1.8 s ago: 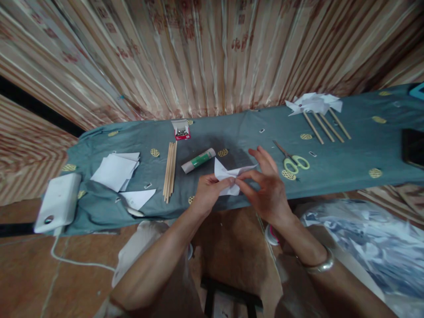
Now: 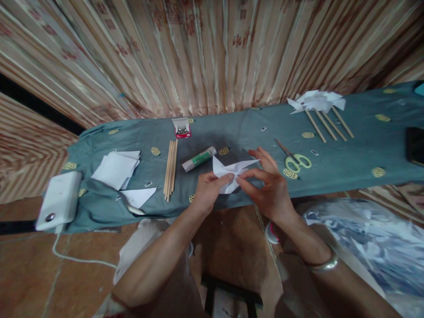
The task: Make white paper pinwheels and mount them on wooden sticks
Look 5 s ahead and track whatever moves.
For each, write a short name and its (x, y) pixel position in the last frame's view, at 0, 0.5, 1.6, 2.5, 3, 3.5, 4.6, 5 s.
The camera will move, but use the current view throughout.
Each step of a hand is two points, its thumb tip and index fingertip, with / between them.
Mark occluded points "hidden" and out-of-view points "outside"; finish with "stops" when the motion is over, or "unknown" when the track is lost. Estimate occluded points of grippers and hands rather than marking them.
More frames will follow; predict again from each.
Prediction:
white paper pinwheel: (235, 174) (235, 173) (233, 172) (228, 179) (220, 176) (209, 170) (111, 144) (113, 147)
left hand: (236, 175)/(233, 174) (238, 175)/(235, 176) (236, 173)/(232, 176) (232, 184)/(229, 181) (223, 180)/(221, 177) (212, 173)/(210, 172) (116, 145)/(118, 151) (114, 148)/(120, 149)
right hand: (240, 178)/(240, 181) (240, 177)/(240, 181) (246, 172)/(252, 166) (227, 181)/(232, 166) (218, 178)/(223, 165) (206, 172)/(208, 161) (190, 134)/(188, 135) (181, 132)/(180, 133)

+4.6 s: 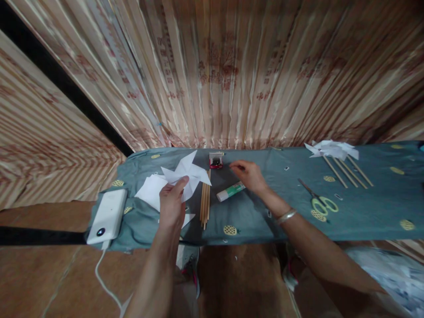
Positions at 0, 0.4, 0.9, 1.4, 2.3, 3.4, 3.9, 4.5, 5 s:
white paper pinwheel: (187, 176) (186, 177) (185, 178) (190, 179) (209, 181) (284, 206) stops
metal thumbtack: hidden hidden hidden hidden (239, 169) (287, 211) stops
left hand: (192, 177)/(189, 181) (189, 179)/(188, 179) (190, 180)/(188, 179) (194, 180)/(192, 178) (214, 182)/(211, 181) (293, 208)/(284, 206) stops
right hand: (232, 168)/(228, 168) (217, 162)/(215, 163) (214, 161)/(214, 162) (215, 163)/(214, 164) (239, 170)/(237, 174) (291, 216)/(291, 216) stops

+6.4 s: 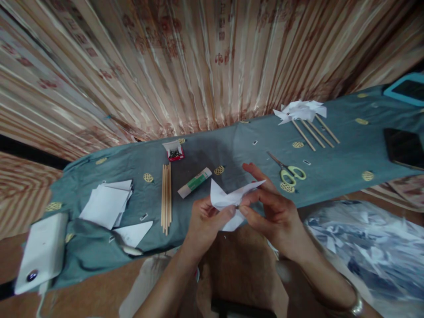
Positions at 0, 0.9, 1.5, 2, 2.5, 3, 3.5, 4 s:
left hand: (241, 208)/(237, 205) (240, 205)/(236, 203) (245, 209)/(240, 208) (244, 206)/(239, 203) (244, 206)/(237, 202) (242, 205)/(236, 202) (240, 204)/(234, 202) (241, 203)/(234, 197)
right hand: (241, 207)/(242, 211) (246, 200)/(241, 192) (241, 208)/(242, 204) (240, 206)/(242, 201) (240, 205)/(241, 201) (239, 204)/(240, 201) stops

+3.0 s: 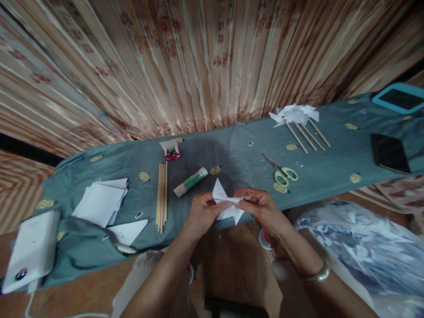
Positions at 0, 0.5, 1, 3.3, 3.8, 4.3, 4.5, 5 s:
white paper pinwheel: (230, 202) (228, 203) (227, 200) (234, 190) (233, 192) (237, 191) stops
left hand: (236, 205)/(230, 202) (234, 204)/(228, 202) (234, 202)/(229, 196) (217, 228)/(215, 213) unknown
right hand: (233, 203)/(234, 200) (232, 203)/(233, 200) (231, 202)/(232, 200) (234, 192)/(235, 191) (234, 196)/(232, 189) (237, 195)/(235, 188) (240, 194)/(237, 188) (238, 192)/(234, 186)

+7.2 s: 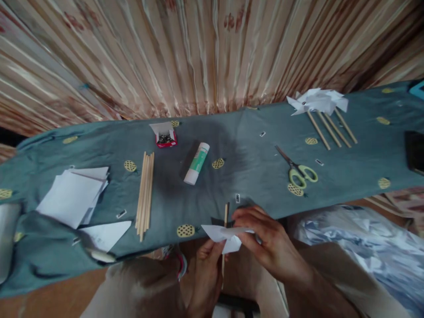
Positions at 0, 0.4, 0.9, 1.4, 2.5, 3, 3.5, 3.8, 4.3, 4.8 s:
white paper pinwheel: (229, 236) (227, 225) (226, 223) (226, 223) (225, 222) (225, 219) (224, 215) (226, 216) (229, 222) (229, 220)
wooden stick: hidden (225, 247) (225, 249) (225, 250) (224, 256) (224, 253) (222, 261) (226, 275) (230, 286) (232, 283)
right hand: (238, 232)/(233, 232) (237, 223)/(232, 223) (234, 222)/(231, 222) (234, 223)/(230, 220) (234, 221)/(229, 218) (230, 215)/(227, 215) (228, 214)/(224, 213) (231, 216)/(229, 214) (234, 219)/(231, 218) (234, 218)/(231, 215)

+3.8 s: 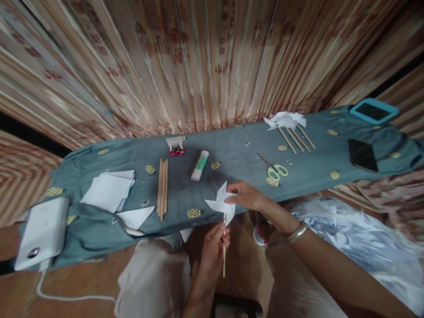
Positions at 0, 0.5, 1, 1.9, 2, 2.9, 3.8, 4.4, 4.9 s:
white paper pinwheel: (223, 202) (225, 205) (225, 205) (225, 204) (225, 204) (225, 203) (226, 174) (243, 171) (240, 171)
metal thumbtack: hidden hidden hidden hidden hidden hidden (226, 173) (243, 170) (241, 169)
wooden stick: (225, 240) (228, 246) (229, 245) (229, 244) (230, 244) (231, 242) (228, 214) (237, 205) (236, 205)
left hand: (229, 225)/(227, 225) (230, 229)/(231, 225) (231, 229)/(232, 225) (232, 229)/(233, 225) (232, 228)/(233, 225) (232, 228)/(234, 225) (232, 202)/(231, 201) (243, 196)/(241, 197) (243, 199)/(238, 197)
right hand: (226, 201)/(226, 201) (229, 203)/(227, 203) (229, 202)/(227, 201) (229, 202)/(228, 200) (229, 202)/(228, 200) (230, 203)/(230, 202) (243, 196)/(236, 196) (240, 192)/(237, 189) (263, 174)/(260, 177)

